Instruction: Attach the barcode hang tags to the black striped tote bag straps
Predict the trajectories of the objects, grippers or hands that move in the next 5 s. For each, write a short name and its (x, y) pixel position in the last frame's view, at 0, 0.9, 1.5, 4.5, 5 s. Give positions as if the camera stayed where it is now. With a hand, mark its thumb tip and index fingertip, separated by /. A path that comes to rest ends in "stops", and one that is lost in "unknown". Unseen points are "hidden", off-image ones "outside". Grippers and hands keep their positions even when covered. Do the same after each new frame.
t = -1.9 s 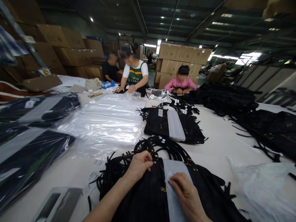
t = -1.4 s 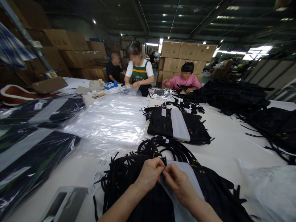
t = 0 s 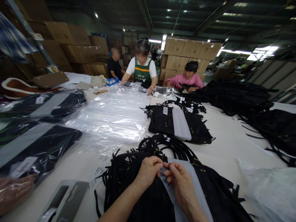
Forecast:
grey barcode hang tag: (168, 187) (170, 191) (162, 177) hidden hidden
right hand: (170, 163)/(168, 166) (163, 164)/(165, 171) (163, 165)/(164, 172) outside outside/(273, 221)

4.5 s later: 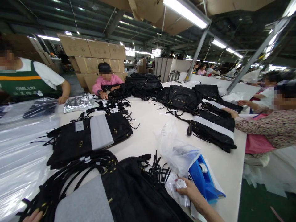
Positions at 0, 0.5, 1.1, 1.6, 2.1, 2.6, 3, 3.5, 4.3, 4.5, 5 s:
glossy white barcode hang tag: (180, 185) (151, 206) outside outside outside (90, 218) (93, 209) (97, 199) (92, 200) (93, 200) outside
right hand: (179, 190)/(174, 182) (135, 185)/(138, 183) (33, 213)/(51, 208) (59, 204)/(69, 204) outside outside/(56, 212) (49, 209)/(60, 217) (68, 194)/(72, 201) (61, 196)/(69, 199) (60, 198)/(68, 201) (48, 207)/(50, 214)

